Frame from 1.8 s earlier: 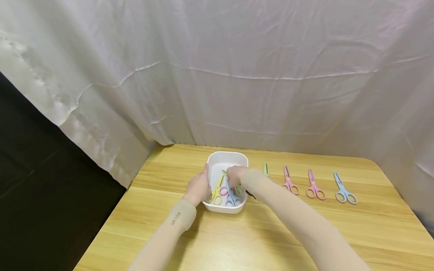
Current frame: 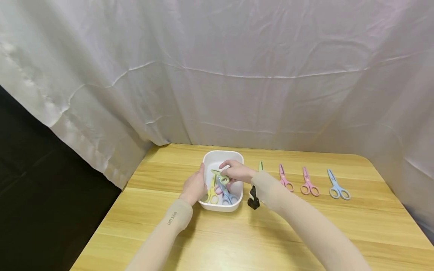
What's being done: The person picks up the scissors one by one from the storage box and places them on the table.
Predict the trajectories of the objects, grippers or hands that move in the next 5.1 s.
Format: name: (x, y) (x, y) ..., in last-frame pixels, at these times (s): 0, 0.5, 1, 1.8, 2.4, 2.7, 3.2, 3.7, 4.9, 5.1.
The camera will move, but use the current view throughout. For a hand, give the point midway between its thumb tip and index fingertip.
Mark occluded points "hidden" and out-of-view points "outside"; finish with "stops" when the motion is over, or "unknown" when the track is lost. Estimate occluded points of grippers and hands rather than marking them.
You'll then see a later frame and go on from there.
green scissors: (222, 177) (223, 173) (230, 174) (249, 183) (265, 193) (269, 201) (268, 209) (267, 213) stops
right hand: (222, 173) (223, 169) (231, 171) (250, 178) (267, 188) (269, 197) (267, 207) (266, 210) (265, 213) (266, 214)

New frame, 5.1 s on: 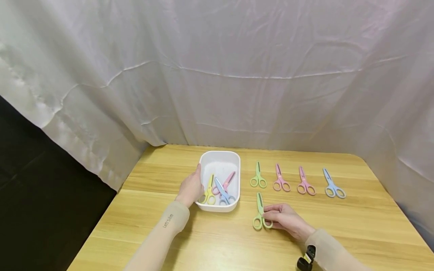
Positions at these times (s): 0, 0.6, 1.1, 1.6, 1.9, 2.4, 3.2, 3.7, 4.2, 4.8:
right hand: (263, 214) (266, 216) (265, 218) (266, 220) (267, 221) (267, 222) (266, 221) (265, 213) (250, 203) (227, 181)

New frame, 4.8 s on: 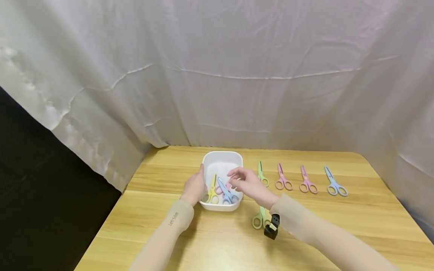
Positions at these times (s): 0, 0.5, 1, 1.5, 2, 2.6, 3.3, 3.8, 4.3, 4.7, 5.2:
blue scissors: (227, 193) (227, 193) (227, 193) (227, 193) (226, 193) (227, 194) (227, 190) (227, 187) (227, 182) (226, 176) (225, 174)
right hand: (230, 179) (220, 167) (220, 165) (222, 175) (223, 181) (221, 188) (223, 182) (224, 181) (222, 177) (222, 171) (223, 168)

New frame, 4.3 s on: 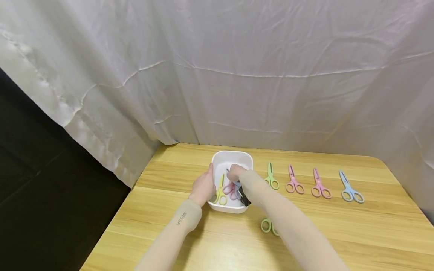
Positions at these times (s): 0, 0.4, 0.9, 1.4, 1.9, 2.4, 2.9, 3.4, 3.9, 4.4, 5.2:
blue scissors: (235, 182) (234, 177) (234, 174) (233, 172) (239, 172) (251, 175) (269, 183) (286, 193) (296, 200) (302, 205) (304, 216)
left hand: (213, 175) (213, 175) (213, 175) (213, 173) (212, 172) (220, 174) (242, 182) (255, 190) (255, 190) (256, 191) (258, 192)
right hand: (231, 177) (231, 172) (232, 168) (230, 167) (236, 166) (246, 168) (264, 176) (280, 185) (289, 191) (295, 199) (299, 210)

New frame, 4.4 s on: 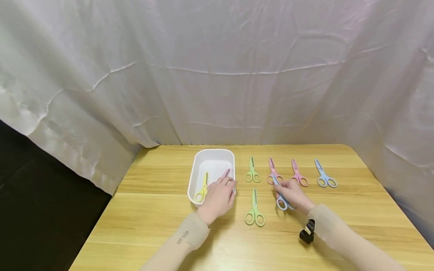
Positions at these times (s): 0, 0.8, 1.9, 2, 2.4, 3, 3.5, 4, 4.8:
blue scissors: (281, 196) (284, 206) (282, 208) stops
right hand: (274, 190) (279, 201) (282, 204) stops

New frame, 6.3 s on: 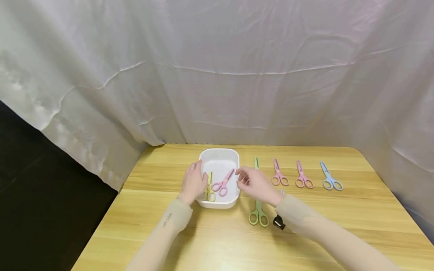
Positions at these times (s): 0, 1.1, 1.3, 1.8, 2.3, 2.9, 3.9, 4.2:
pink scissors: (224, 183) (224, 183) (224, 183) (213, 181) stops
left hand: (205, 166) (199, 175) stops
right hand: (238, 179) (215, 182) (214, 182) (218, 186) (221, 189) (223, 193) (215, 190) (217, 195)

